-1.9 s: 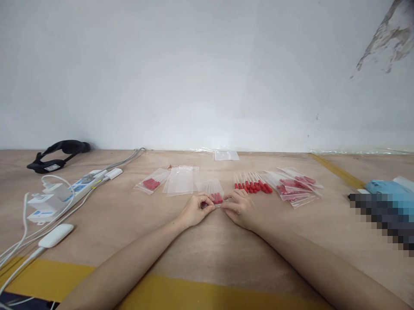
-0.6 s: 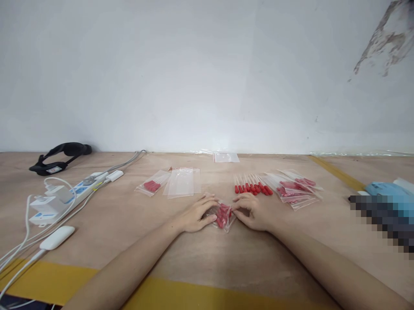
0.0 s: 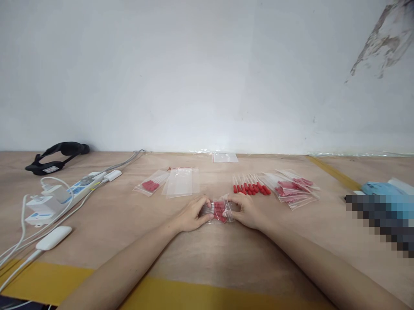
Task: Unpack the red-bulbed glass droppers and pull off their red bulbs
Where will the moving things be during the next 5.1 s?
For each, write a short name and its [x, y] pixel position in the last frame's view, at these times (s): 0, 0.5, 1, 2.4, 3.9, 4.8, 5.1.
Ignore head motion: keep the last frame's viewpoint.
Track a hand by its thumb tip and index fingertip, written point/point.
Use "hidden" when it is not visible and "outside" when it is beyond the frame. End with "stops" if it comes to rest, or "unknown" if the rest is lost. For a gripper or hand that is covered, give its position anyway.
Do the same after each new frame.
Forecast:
clear zip bag: [216, 211] [216, 211] [215, 210] [211, 208] [212, 213] [209, 215] [208, 215]
bunch of red-bulbed glass droppers: hidden [221, 207] [224, 203] [224, 184] stops
bunch of red-bulbed glass droppers: hidden hidden [218, 215] [213, 213] [233, 199] [233, 185] [232, 185]
left hand: [212, 215]/[211, 209] [212, 215]/[211, 209] [211, 213]/[210, 207] [205, 212]/[205, 206] [208, 221]/[213, 201] [215, 215]/[223, 207] [203, 210]/[201, 201]
right hand: [224, 212]/[221, 205] [223, 215]/[225, 213] [226, 206]/[225, 202] [230, 189]/[228, 191] [239, 197]/[238, 195] [238, 187]/[233, 184] [233, 195]/[230, 196]

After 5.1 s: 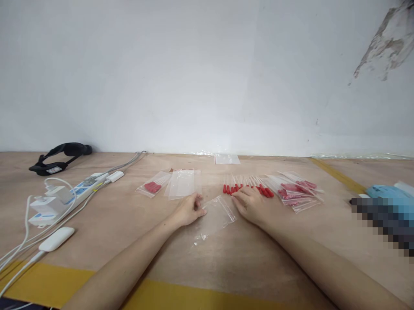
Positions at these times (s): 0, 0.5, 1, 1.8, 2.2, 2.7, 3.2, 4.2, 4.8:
clear zip bag: [212, 218] [175, 185] stops
clear zip bag: [155, 184] [155, 184] [172, 190] [213, 202] [218, 234] [213, 216] stops
left hand: [206, 212]/[203, 203] [172, 183]/[167, 178] unknown
right hand: [236, 197]/[233, 198] [231, 206]/[229, 208] [231, 206]/[230, 208] [225, 215]/[217, 211] [231, 207]/[228, 208] [226, 216]/[233, 224] [225, 214]/[228, 220] [229, 209]/[231, 212] [230, 212]/[227, 215]

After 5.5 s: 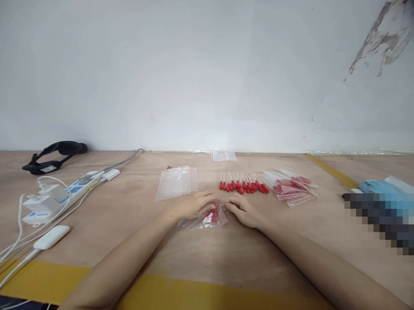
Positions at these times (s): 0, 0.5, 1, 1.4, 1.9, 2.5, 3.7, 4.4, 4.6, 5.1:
bunch of red-bulbed glass droppers: hidden [214, 207] [219, 203] [226, 197] [228, 197] [227, 184] stops
red-bulbed glass dropper: hidden hidden hidden [228, 199] [229, 212] [229, 212] [238, 178] hidden hidden hidden
bunch of red-bulbed glass droppers: hidden hidden hidden [209, 212] [209, 212] [209, 213] [208, 212] [208, 214] [208, 213] [218, 210]
left hand: [215, 207]/[221, 202] [213, 219]/[215, 200] [212, 218]/[213, 199] [210, 217]/[213, 198] [210, 217]/[213, 199] [209, 217]/[213, 200] [208, 218]/[212, 202] [209, 221]/[212, 201] stops
right hand: [226, 207]/[223, 210] [219, 213]/[219, 208] [222, 206]/[217, 203] [234, 199]/[231, 194] [236, 194]/[233, 192] [229, 184]/[222, 184] [237, 178]/[238, 178] [214, 220]/[213, 214] [211, 222]/[212, 217] [216, 219]/[220, 213]

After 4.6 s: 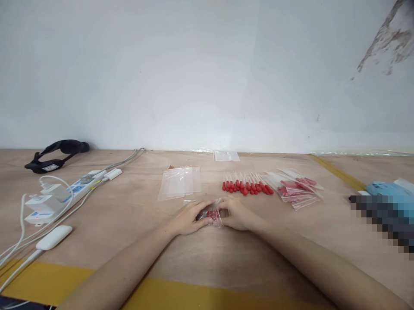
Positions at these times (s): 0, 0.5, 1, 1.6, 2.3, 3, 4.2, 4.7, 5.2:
clear zip bag: [206, 214] [208, 213] [209, 217] [206, 213] [169, 185] stops
clear zip bag: hidden hidden hidden hidden [291, 182] [219, 217] [217, 213] [210, 214] [207, 213]
bunch of red-bulbed glass droppers: [212, 214] [222, 211] [260, 169] [265, 180] hidden hidden hidden hidden hidden
bunch of red-bulbed glass droppers: hidden hidden hidden hidden hidden [222, 211] [220, 210] [216, 210] [213, 207]
bunch of red-bulbed glass droppers: hidden hidden hidden hidden hidden [221, 223] [218, 218] [215, 218] [213, 217]
left hand: [212, 220]/[217, 201] [212, 223]/[216, 202] [212, 223]/[221, 212] [199, 205]/[196, 200] [164, 185]/[165, 184] [192, 192]/[196, 185] [225, 204]/[228, 207] [219, 201]/[222, 206] [216, 199]/[219, 203]
right hand: [214, 223]/[215, 218] [220, 220]/[223, 214] [266, 171]/[263, 168] [266, 177]/[263, 175] [300, 173]/[303, 176] [227, 198]/[230, 204] [226, 205]/[235, 201] [228, 209]/[224, 209] [230, 209]/[227, 213]

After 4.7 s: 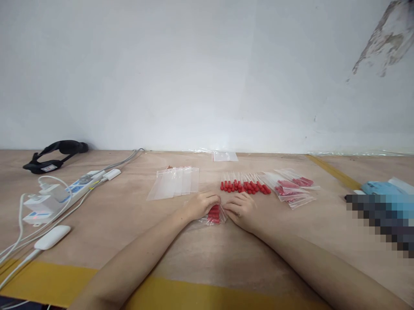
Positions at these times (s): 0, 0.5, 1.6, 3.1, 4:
bunch of red-bulbed glass droppers: [214, 209] [211, 207] [216, 206] [218, 182] [218, 182]
bunch of red-bulbed glass droppers: [213, 218] [210, 216] [216, 215] hidden [215, 208]
left hand: [217, 201]/[220, 206] [214, 199]/[217, 203] [213, 220]/[215, 198] unknown
right hand: [226, 208]/[222, 209] [227, 209]/[224, 213] [216, 215]/[213, 207] [216, 181]/[218, 183] [215, 218]/[216, 213]

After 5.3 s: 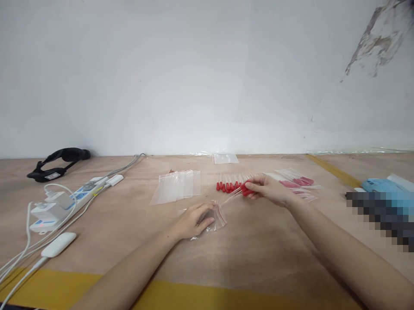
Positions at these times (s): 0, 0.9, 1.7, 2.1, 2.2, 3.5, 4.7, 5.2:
clear zip bag: [204, 219] [205, 221] [171, 189] [168, 190] stops
clear zip bag of red-bulbed droppers: hidden hidden [284, 185] [278, 168] [263, 173] [210, 218] stops
bunch of red-bulbed glass droppers: [241, 190] [233, 185] stops
left hand: [213, 220]/[219, 209] [207, 211]/[205, 203] [169, 185]/[159, 176] [187, 195]/[185, 186] [187, 193]/[186, 183] [219, 208]/[223, 211] [213, 204]/[221, 204] [213, 229]/[213, 200]
right hand: [244, 185]/[244, 188] [230, 188]/[231, 182] [297, 189]/[294, 191] [296, 157]/[301, 157] [282, 162]/[287, 164] [225, 214]/[222, 214] [224, 212]/[223, 217] [218, 220]/[218, 210]

